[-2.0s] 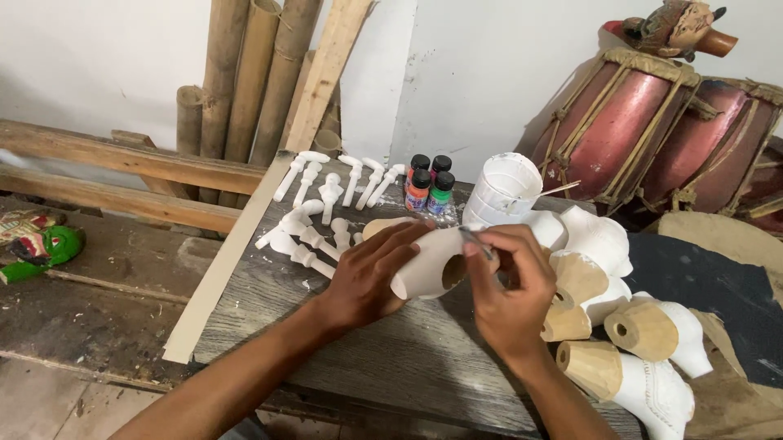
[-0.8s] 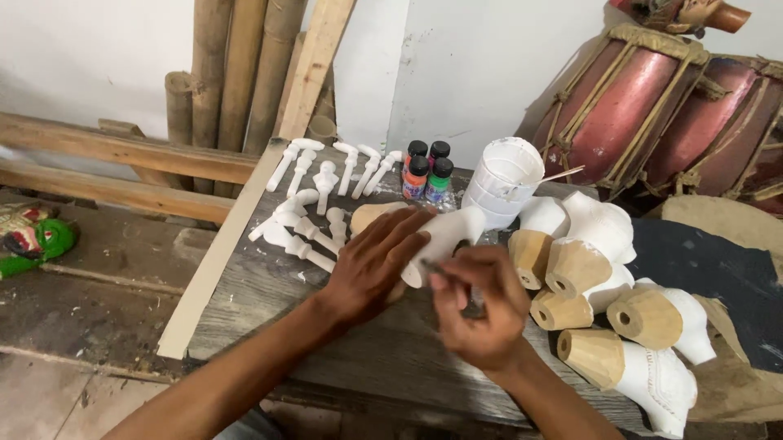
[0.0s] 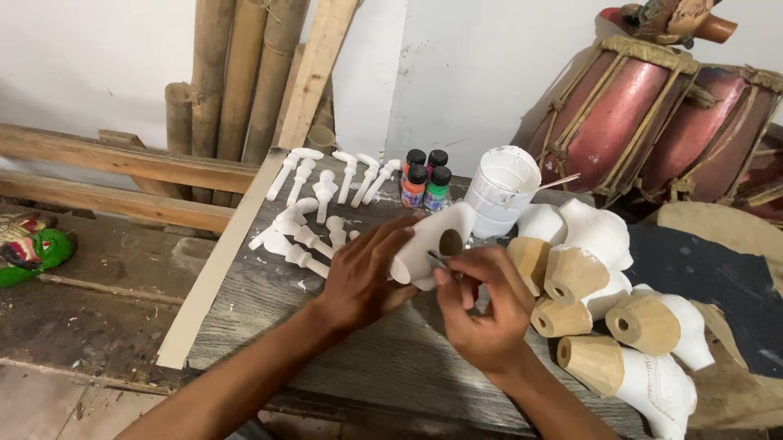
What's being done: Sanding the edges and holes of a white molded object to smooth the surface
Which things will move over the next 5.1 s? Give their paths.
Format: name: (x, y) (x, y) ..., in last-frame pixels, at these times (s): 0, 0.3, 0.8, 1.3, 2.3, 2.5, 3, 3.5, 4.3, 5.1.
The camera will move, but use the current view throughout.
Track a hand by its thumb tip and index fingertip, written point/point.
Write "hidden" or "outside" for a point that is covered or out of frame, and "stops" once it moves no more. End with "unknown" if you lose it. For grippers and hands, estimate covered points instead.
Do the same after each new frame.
white-painted wooden puppet torso: (423, 247) (420, 243) (409, 240) (408, 244) (408, 242) (408, 240) (406, 242) (411, 246) (413, 259) (406, 253)
small folded gray sandpaper: (439, 259) (411, 279) (451, 240) (450, 235) (471, 228) (471, 223) (463, 223) (467, 229) (478, 231) (450, 248)
left hand: (429, 284)/(408, 235) (424, 282)/(402, 231) (431, 287)/(369, 207) (400, 238)/(376, 198) (420, 272)/(370, 201) (423, 266)/(376, 197) (440, 249)/(406, 240) (433, 274)/(402, 219) (431, 298)/(403, 226) (422, 295)/(397, 220)
right hand: (443, 267)/(449, 262) (419, 285)/(425, 282) (451, 251)/(457, 248) (448, 242)/(456, 239) (475, 238)/(474, 238) (483, 233)/(480, 233) (468, 233)/(468, 239) (470, 240)/(473, 242) (482, 241)/(490, 241) (449, 268)/(458, 261)

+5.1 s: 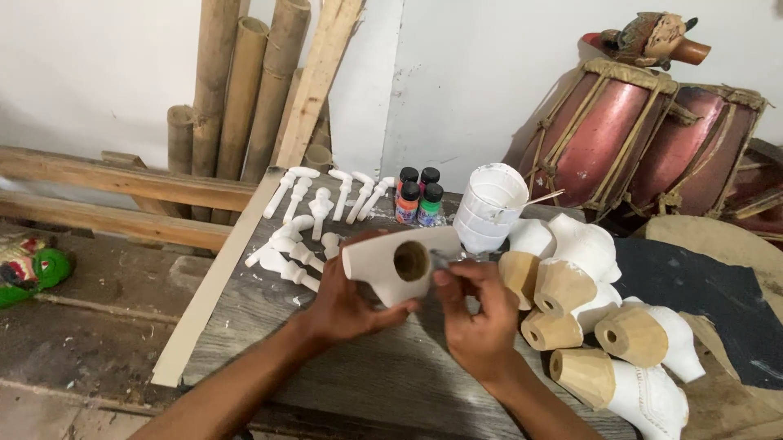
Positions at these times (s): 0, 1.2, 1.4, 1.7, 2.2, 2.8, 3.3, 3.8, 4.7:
white-painted wooden puppet torso: (399, 265) (401, 257) (403, 260) (397, 255) (399, 258) (398, 263) (400, 271) (401, 275) (400, 281)
small folded gray sandpaper: (440, 260) (420, 269) (458, 243) (425, 262) (452, 245) (458, 243) (444, 249) (435, 255) (455, 241)
left hand: (416, 307)/(390, 234) (415, 292)/(388, 235) (414, 296)/(397, 238) (413, 284)/(387, 236) (409, 284)/(392, 235) (400, 273)/(388, 241) (396, 273)/(385, 246) (394, 266)/(389, 242) (388, 255)/(394, 252)
right hand: (440, 279)/(448, 273) (426, 284)/(433, 282) (458, 261)/(461, 262) (425, 282)/(431, 274) (459, 260)/(456, 256) (458, 258)/(466, 257) (445, 267)/(454, 262) (438, 274)/(447, 271) (452, 262)/(463, 261)

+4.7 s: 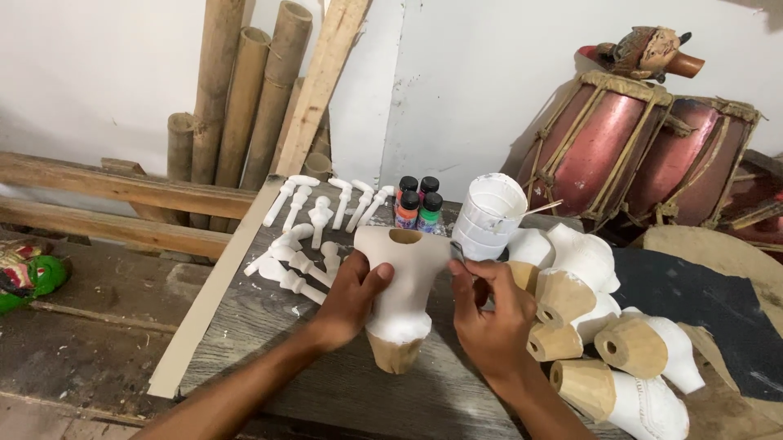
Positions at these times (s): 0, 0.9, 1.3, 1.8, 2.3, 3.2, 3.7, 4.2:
small folded gray sandpaper: (458, 252) (432, 264) (447, 254) (448, 258) (433, 261) (437, 263) (407, 291) (442, 256)
left hand: (390, 265)/(395, 261) (389, 263)/(394, 253) (383, 260)/(395, 257) (379, 249)/(406, 274) (373, 240)/(409, 250) (380, 247)/(416, 259) (376, 244)/(410, 260) (375, 243)/(414, 253)
right hand: (454, 273)/(465, 272) (434, 284)/(446, 282) (449, 271)/(461, 271) (452, 272)/(460, 272) (437, 277)/(446, 277) (446, 280)/(449, 276) (415, 300)/(427, 299) (448, 272)/(458, 269)

